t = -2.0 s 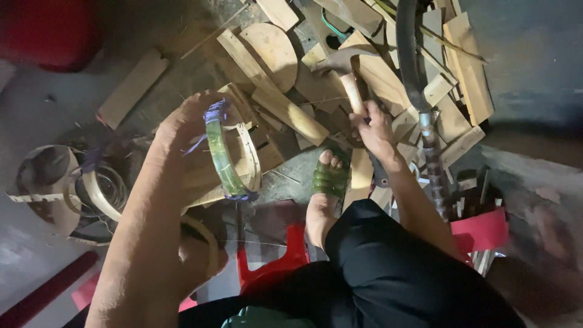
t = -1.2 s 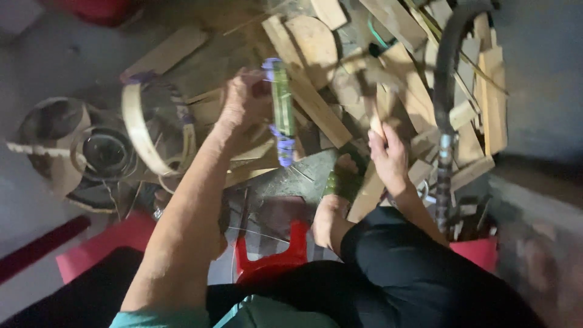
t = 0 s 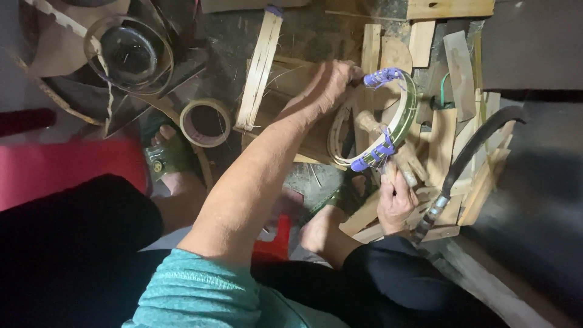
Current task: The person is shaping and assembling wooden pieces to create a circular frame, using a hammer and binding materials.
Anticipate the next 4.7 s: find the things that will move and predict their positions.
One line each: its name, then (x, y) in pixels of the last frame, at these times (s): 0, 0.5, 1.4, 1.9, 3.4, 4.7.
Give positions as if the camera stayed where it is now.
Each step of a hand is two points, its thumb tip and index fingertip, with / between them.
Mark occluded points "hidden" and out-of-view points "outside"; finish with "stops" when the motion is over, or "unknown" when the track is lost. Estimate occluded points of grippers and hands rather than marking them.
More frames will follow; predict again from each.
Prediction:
wooden slat frame with two purple-bound bamboo hoops: (314, 128) (312, 126) (312, 128) (288, 125) outside (418, 314)
claw hammer with black grip: (392, 175) (387, 172) (397, 180) (409, 174) (447, 241) (447, 241)
left hand: (355, 85)/(363, 85) (360, 81)/(360, 87) (356, 89)/(357, 91) (349, 98)/(340, 87) unknown
right hand: (385, 174)/(390, 168) (382, 173)/(384, 174) (396, 177)/(398, 172) (409, 167)/(408, 170) outside (521, 265)/outside

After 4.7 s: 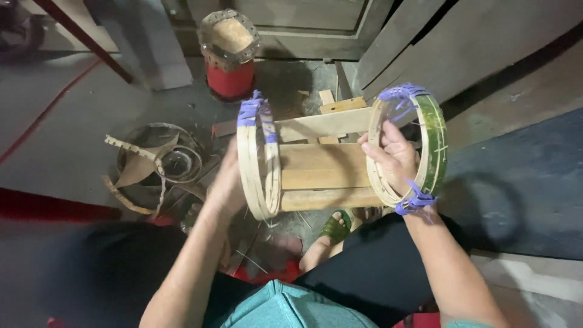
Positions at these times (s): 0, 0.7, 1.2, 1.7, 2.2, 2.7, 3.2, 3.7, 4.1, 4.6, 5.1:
wooden slat frame with two purple-bound bamboo hoops: (328, 162) (311, 169) (303, 173) (267, 139) (291, 165) (296, 181) (303, 168) (303, 175) (304, 173) (287, 154) (265, 146)
left hand: (256, 130)/(254, 120) (265, 154)/(254, 148) (254, 150)/(259, 148) (237, 151)/(257, 144) (257, 171)/(265, 154) (255, 186)/(261, 171) (288, 180)/(289, 163) (280, 187)/(284, 187) (281, 186)/(285, 185) (274, 173)/(256, 144) (260, 177)/(255, 166)
right hand: (363, 144)/(371, 115) (364, 133)/(362, 126) (346, 149)/(351, 133) (325, 176)/(319, 161) (341, 158)/(327, 155) (331, 163)/(312, 167) (330, 160)/(315, 163) (317, 146)/(301, 145) (318, 142)/(298, 146) (332, 155)/(329, 142) (322, 170)/(318, 166)

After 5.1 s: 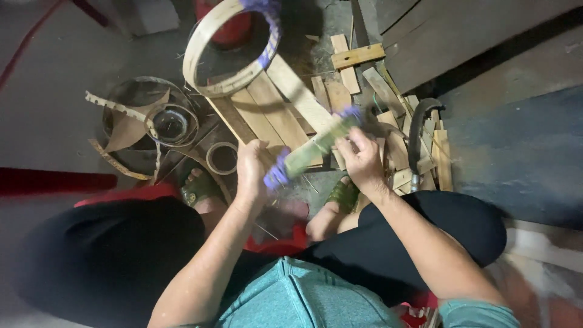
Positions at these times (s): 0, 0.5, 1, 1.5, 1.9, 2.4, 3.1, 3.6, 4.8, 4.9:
wooden slat frame with two purple-bound bamboo hoops: (271, 111) (274, 110) (276, 109) (276, 107) (279, 104) (267, 106) (273, 104) (263, 104) (273, 89) (269, 94)
claw hammer with black grip: (381, 150) (381, 150) (381, 150) (381, 150) (381, 150) (381, 150) (382, 158) (431, 128) (433, 96) (423, 104)
left hand: (266, 147)/(260, 133) (280, 140)/(281, 139) (287, 145)/(283, 143) (276, 141)/(276, 140) (282, 139)/(284, 138) (273, 147)/(260, 143) (276, 134)/(250, 120) (271, 134)/(270, 133) (279, 124)/(289, 112) (273, 123)/(276, 119)
right hand: (339, 140)/(334, 135) (323, 142)/(347, 117) (317, 146)/(340, 129) (333, 139)/(348, 117) (339, 138)/(352, 115) (442, 129)/(440, 122) (383, 173)/(390, 170) (429, 151)/(439, 145) (435, 127)/(440, 109) (419, 134)/(428, 108)

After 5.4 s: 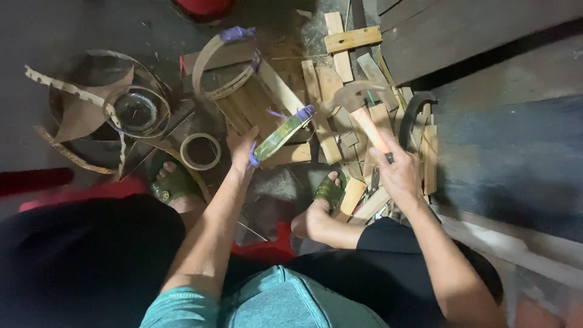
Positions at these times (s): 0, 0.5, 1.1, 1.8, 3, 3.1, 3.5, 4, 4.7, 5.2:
wooden slat frame with two purple-bound bamboo hoops: (255, 102) (251, 97) (261, 92) (251, 104) (263, 108) (262, 109) (267, 107) (261, 109) stops
claw hammer with black grip: (384, 150) (377, 131) (423, 128) (363, 163) (308, 154) (308, 156) (337, 189) (384, 177) (400, 157) (365, 144)
left hand: (264, 120)/(247, 116) (259, 119)/(250, 111) (269, 118)/(265, 119) (253, 137)/(257, 142) (263, 138)/(238, 123) (262, 138)/(233, 123) (261, 133)/(260, 137) (251, 129)/(253, 136) (253, 136)/(247, 135) (268, 133)/(260, 136)
right hand: (370, 153)/(374, 135) (364, 137)/(367, 118) (401, 134)/(404, 117) (353, 156)/(349, 156) (320, 146)/(324, 161) (321, 146)/(326, 161) (337, 176)/(334, 185) (377, 159)/(367, 158) (352, 151)/(358, 149) (339, 141)/(341, 142)

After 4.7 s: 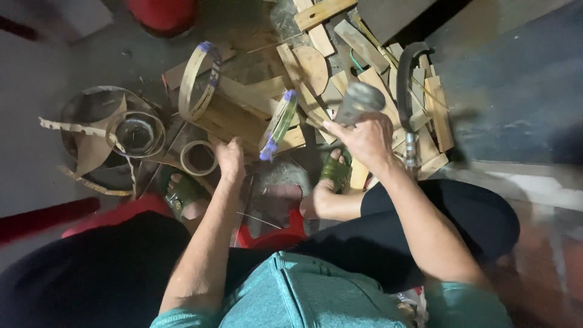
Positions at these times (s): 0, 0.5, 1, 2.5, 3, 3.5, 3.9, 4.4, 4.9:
wooden slat frame with two purple-bound bamboo hoops: (239, 109) (240, 108) (251, 109) (245, 109) (265, 109) (272, 137) (259, 138) (262, 145) (274, 152)
claw hammer with black grip: (351, 118) (327, 114) (325, 102) (317, 113) (311, 112) (309, 111) (352, 106) (370, 129) (290, 117)
left hand: (238, 134)/(234, 134) (249, 127)/(244, 132) (252, 135)/(249, 141) (274, 94)/(274, 84) (290, 92)/(290, 90) (268, 99)/(277, 94) (274, 94)/(273, 98) (237, 102)/(242, 111) (243, 120)/(239, 118)
right hand: (326, 125)/(333, 121) (315, 118)/(318, 118) (310, 107)/(312, 110) (306, 106)/(305, 103) (308, 98)/(308, 103) (320, 85)/(314, 106) (358, 75)/(359, 93) (412, 91)/(399, 112) (296, 97)/(292, 109)

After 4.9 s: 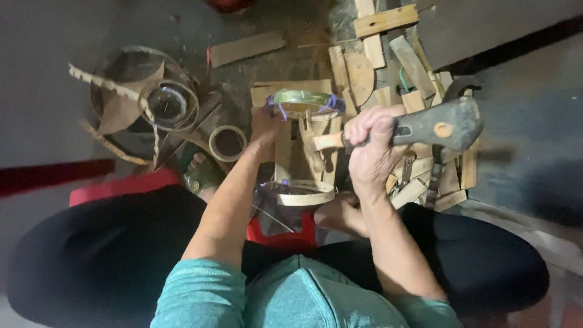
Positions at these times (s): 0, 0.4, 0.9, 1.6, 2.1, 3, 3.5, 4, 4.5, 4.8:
wooden slat frame with two purple-bound bamboo hoops: (302, 153) (299, 153) (293, 145) (289, 136) (287, 142) (279, 131) (282, 126) (281, 115) (281, 113) (285, 111)
claw hammer with black grip: (369, 135) (394, 153) (417, 52) (342, 45) (342, 49) (359, 91) (363, 127) (360, 136) (363, 134) (363, 130)
left hand: (281, 115)/(276, 111) (279, 111)/(280, 117) (287, 100)/(290, 98) (309, 85)/(303, 99) (300, 99)/(300, 99) (327, 149)/(322, 148) (281, 148)/(274, 149) (277, 140)/(272, 149) (305, 122)/(304, 120) (311, 126)/(300, 109)
right hand: (386, 118)/(370, 127) (485, 130)/(451, 146) (475, 9)/(439, 35) (340, 24)/(334, 49) (338, 42)/(332, 62) (376, 70)/(353, 84) (377, 112)/(355, 118) (366, 107)/(363, 117) (359, 115)/(360, 120) (375, 114)/(369, 122)

